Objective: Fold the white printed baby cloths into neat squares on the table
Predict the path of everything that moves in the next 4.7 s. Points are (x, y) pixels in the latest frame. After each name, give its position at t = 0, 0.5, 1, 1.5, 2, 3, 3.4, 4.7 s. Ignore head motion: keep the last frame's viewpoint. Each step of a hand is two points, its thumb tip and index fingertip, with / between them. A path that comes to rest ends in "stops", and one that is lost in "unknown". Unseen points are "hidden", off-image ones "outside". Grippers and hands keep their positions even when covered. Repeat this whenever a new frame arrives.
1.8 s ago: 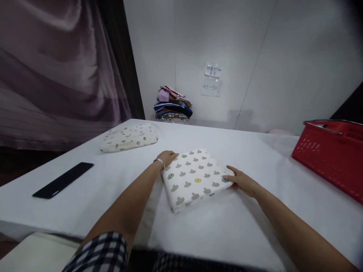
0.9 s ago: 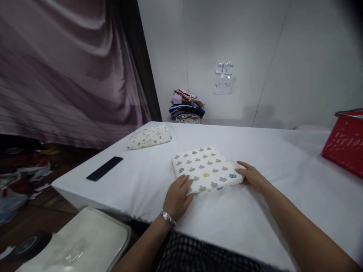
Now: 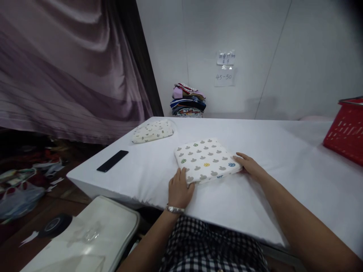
white mushroom-print baby cloth: (206, 160) (206, 160) (207, 161) (207, 161) (204, 163) (209, 161) (208, 161) (208, 152)
left hand: (190, 183)/(185, 169) (188, 186)/(186, 168) (196, 150)/(188, 143) (197, 152)/(190, 145) stops
right hand: (233, 158)/(235, 154) (233, 161)/(235, 154) (232, 160)/(233, 155) (232, 158)/(233, 153) (201, 146)/(204, 139) (217, 148)/(222, 152) (219, 146)/(220, 152) (224, 147)/(226, 146)

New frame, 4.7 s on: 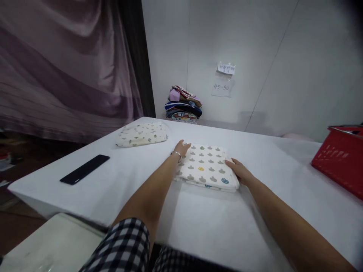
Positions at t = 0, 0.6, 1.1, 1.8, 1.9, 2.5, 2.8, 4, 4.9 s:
right hand: (225, 161)/(225, 160) (226, 164)/(231, 157) (225, 171)/(235, 160) (226, 172)/(234, 162) (227, 173)/(234, 163) (227, 181)/(229, 164) (233, 170)/(233, 166) (226, 173)/(230, 176) (230, 174)/(231, 177)

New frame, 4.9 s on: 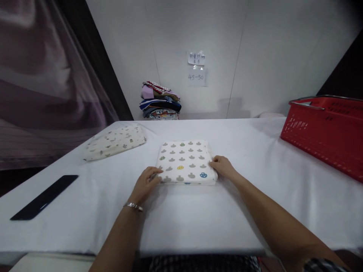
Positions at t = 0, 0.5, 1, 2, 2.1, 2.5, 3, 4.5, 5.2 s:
left hand: (160, 176)/(163, 173) (160, 177)/(163, 173) (160, 177)/(162, 173) (161, 175)/(162, 174) (161, 175)/(162, 174) (161, 175)/(162, 174) (161, 175)/(162, 174) (159, 170)/(159, 171) (219, 181)/(214, 169)
right hand: (211, 164)/(213, 166) (210, 163)/(212, 164) (210, 163)/(212, 162) (212, 163)/(213, 162) (212, 163)/(212, 162) (213, 161)/(213, 162) (214, 162)/(215, 163) (211, 162)/(211, 156) (210, 161)/(211, 154)

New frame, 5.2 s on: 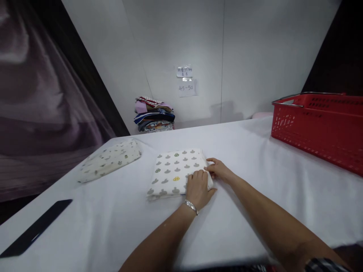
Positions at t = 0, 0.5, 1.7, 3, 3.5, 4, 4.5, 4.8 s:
right hand: (205, 169)/(205, 161) (207, 166)/(207, 159) (202, 150)/(207, 151) (200, 156)/(206, 157) (201, 155)/(206, 157) (201, 160)/(205, 163) (192, 157)/(192, 147) (186, 162)/(188, 153)

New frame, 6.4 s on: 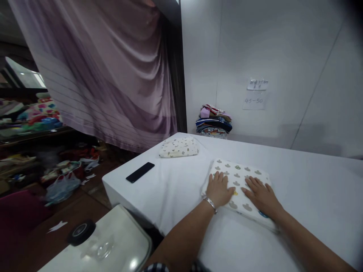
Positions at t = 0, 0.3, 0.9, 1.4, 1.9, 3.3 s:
white mushroom-print baby cloth: (239, 187) (242, 188) (239, 186) (239, 189) (253, 195) (241, 188)
left hand: (235, 189)/(228, 177) (224, 180)/(222, 178) (215, 176)/(207, 171) (214, 178)/(209, 174) (224, 186)/(217, 186) (222, 175)/(215, 168)
right hand: (246, 190)/(244, 181) (256, 188)/(257, 180) (266, 191)/(278, 184) (267, 194)/(277, 185) (281, 195)/(283, 186) (273, 194)/(270, 185)

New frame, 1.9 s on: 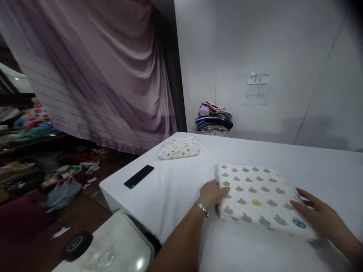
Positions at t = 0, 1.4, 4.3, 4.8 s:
white mushroom-print baby cloth: (259, 196) (246, 189) hidden outside
left hand: (229, 190)/(221, 189) (226, 177)/(217, 169) unknown
right hand: (292, 198)/(293, 187) (283, 198)/(279, 187) unknown

